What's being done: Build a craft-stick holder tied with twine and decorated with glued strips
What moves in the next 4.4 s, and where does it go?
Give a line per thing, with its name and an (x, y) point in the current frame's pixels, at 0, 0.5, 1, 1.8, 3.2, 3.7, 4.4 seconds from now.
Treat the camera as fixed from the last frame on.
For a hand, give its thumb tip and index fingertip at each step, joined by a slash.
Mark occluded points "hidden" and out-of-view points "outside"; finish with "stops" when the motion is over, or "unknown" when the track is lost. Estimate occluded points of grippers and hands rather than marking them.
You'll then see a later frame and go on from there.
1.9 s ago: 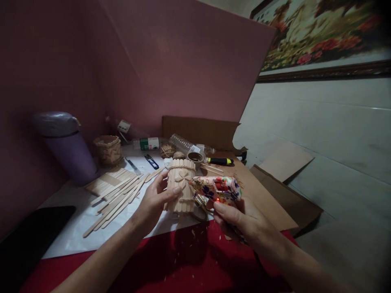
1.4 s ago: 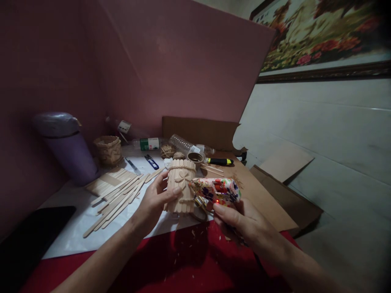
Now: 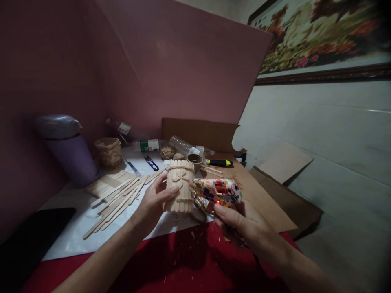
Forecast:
craft-stick holder with flower decoration: (180, 187) (180, 186) (181, 186) (179, 185) (155, 171) (169, 180) (173, 185)
floral-patterned hot glue gun: (222, 194) (220, 194) (220, 193) (230, 185) (239, 196) stops
short piece of twine: hidden hidden hidden hidden (181, 203) (184, 179) (179, 185)
left hand: (179, 187)/(180, 175) (178, 186)/(180, 173) (178, 185)/(180, 173) (176, 184)/(178, 173) (152, 170)/(159, 163) (168, 179)/(171, 169) (175, 187)/(173, 170)
right hand: (213, 203)/(223, 229) (212, 204)/(224, 231) (212, 202)/(222, 229) (224, 193)/(229, 218) (183, 204)/(185, 207) (189, 187)/(186, 188) (180, 189)/(181, 195)

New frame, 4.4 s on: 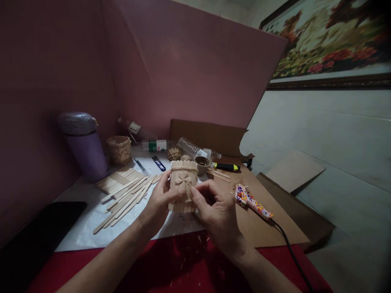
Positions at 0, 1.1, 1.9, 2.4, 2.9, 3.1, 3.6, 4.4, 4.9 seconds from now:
left hand: (186, 188)/(184, 171) (189, 188)/(186, 170) (183, 184)/(185, 179) (183, 185)/(186, 180) (182, 183)/(188, 177) (183, 187)/(189, 173) stops
right hand: (191, 190)/(191, 196) (191, 191)/(193, 200) (192, 201)/(188, 197) (192, 204)/(185, 198) (194, 204)/(186, 196) (198, 202)/(190, 194) (196, 203)/(187, 190) (197, 203)/(188, 191) (196, 200)/(190, 186)

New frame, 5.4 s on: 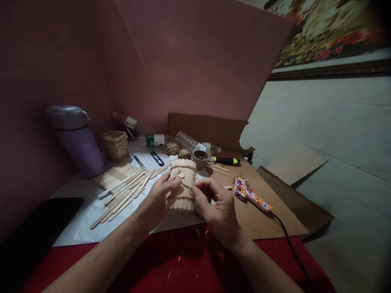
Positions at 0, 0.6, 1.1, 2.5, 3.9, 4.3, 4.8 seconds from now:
left hand: (182, 180)/(186, 170) (179, 181)/(183, 169) (180, 181)/(181, 167) (178, 180)/(182, 169) (182, 185)/(186, 171) (183, 184)/(188, 171) (186, 187)/(189, 171)
right hand: (194, 190)/(194, 193) (199, 188)/(198, 187) (217, 173)/(218, 181) (200, 183)/(201, 190) (197, 184)/(198, 192) (197, 188)/(199, 190) (198, 190)/(197, 189)

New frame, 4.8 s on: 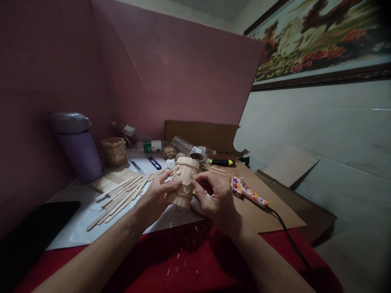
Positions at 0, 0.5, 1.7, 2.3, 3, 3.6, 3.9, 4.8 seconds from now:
right hand: (194, 184)/(194, 184) (196, 180)/(194, 180) (198, 179)/(195, 180) (198, 179)/(196, 182) (193, 186)/(190, 186) (192, 189)/(188, 189) (192, 188)/(188, 189) (189, 191)/(185, 190)

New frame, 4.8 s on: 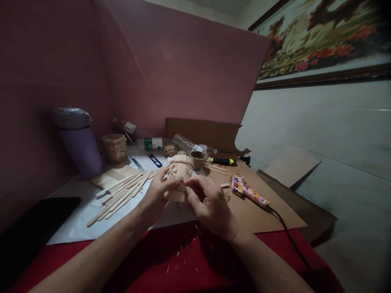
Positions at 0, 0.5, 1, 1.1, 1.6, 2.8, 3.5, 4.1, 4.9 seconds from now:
short piece of twine: (182, 182) (183, 182) (189, 184) (190, 183) (189, 184) (183, 177) (183, 182) (181, 183) (180, 181)
left hand: (183, 177)/(181, 168) (182, 175)/(181, 169) (186, 181)/(183, 167) (188, 184)/(184, 167) (187, 180)/(184, 168) (176, 171)/(172, 164) (178, 172)/(180, 169) (178, 173)/(175, 167) (177, 172)/(175, 169)
right hand: (190, 189)/(186, 188) (191, 187)/(188, 187) (195, 183)/(193, 185) (195, 183)/(194, 186) (195, 185)/(194, 190) (191, 185)/(189, 185) (190, 192)/(184, 192) (189, 191)/(183, 192) (189, 193)/(180, 188)

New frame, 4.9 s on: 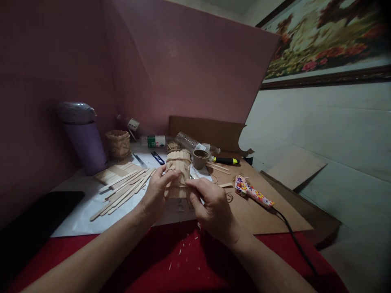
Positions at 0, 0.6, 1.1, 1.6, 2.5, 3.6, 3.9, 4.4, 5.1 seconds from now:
right hand: (192, 190)/(184, 185) (192, 192)/(184, 189) (192, 191)/(185, 173) (191, 193)/(182, 185) (193, 192)/(184, 185) (192, 193)/(182, 187) (192, 193)/(182, 188) (190, 195)/(181, 190) (190, 194)/(181, 179)

